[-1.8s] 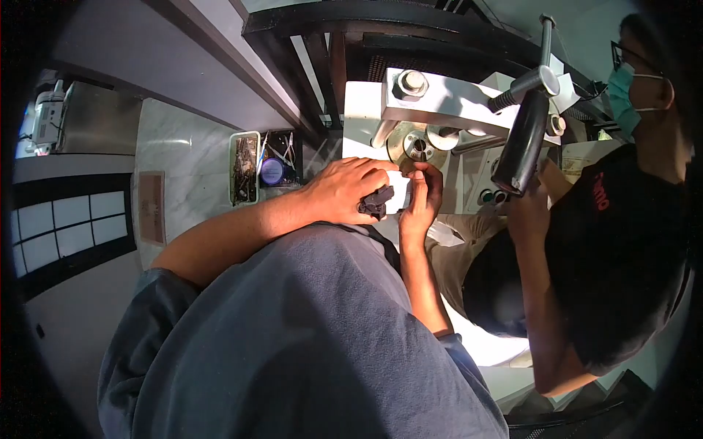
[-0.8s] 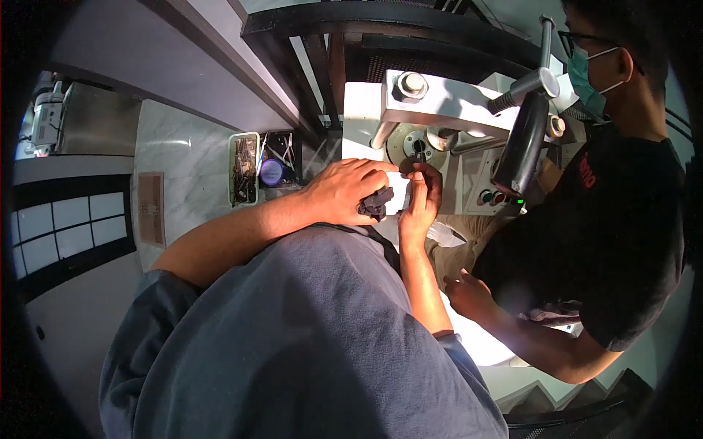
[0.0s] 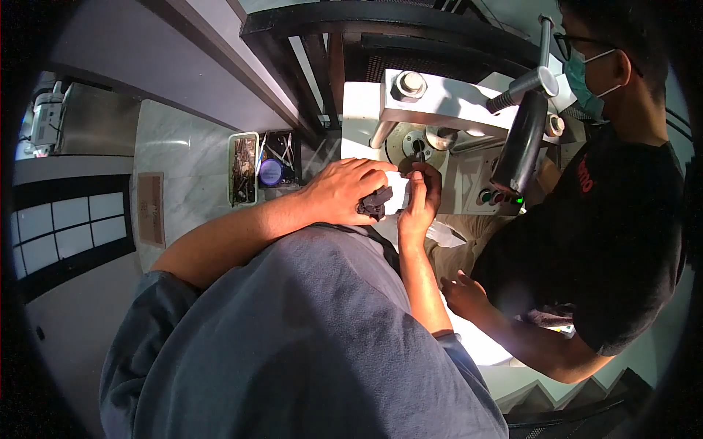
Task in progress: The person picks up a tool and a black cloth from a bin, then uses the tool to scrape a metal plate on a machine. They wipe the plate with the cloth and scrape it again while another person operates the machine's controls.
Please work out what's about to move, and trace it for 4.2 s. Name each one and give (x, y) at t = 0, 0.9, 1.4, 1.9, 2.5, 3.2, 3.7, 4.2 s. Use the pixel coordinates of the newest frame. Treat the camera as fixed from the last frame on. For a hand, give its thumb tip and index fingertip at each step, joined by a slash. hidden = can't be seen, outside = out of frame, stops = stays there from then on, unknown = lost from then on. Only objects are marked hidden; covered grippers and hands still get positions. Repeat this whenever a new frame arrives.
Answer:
black cloth: (375, 202) (375, 201) (374, 201) (376, 202) (340, 198) (324, 199) stops
thin metal scraping tool: (423, 173) (423, 173) (423, 173) (423, 173) (395, 180) (391, 206) (393, 201) (397, 221)
left hand: (372, 214)/(383, 182) (373, 213)/(384, 181) (373, 213)/(383, 181) (373, 214)/(384, 182) (343, 212)/(350, 180) (325, 212)/(335, 182) stops
right hand: (418, 172)/(414, 165) (418, 171)/(414, 165) (417, 172)/(415, 165) (418, 171)/(414, 165) (386, 174)/(386, 169) (387, 199)/(387, 192) (388, 191)/(395, 182) (393, 209)/(395, 202)

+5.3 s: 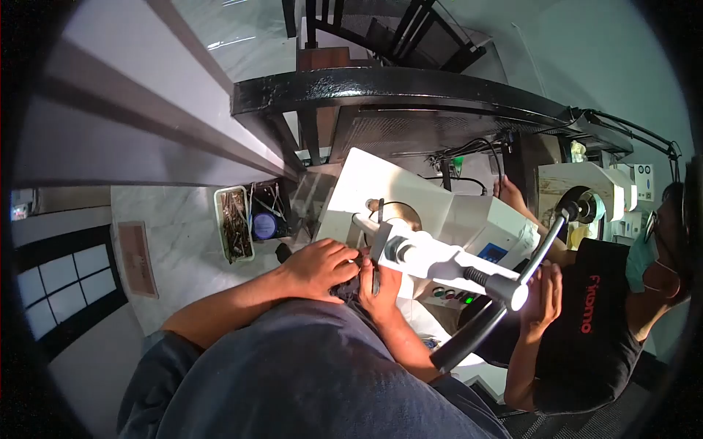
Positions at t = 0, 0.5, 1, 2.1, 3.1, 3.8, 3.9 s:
left hand: (339, 300)/(353, 265) (342, 280)/(351, 267) stops
right hand: (361, 263)/(365, 247) (358, 270)/(356, 258) (469, 166)/(463, 164) (494, 152)/(497, 157) (506, 248)/(510, 232) (400, 248)/(401, 227) (390, 251)/(391, 230)

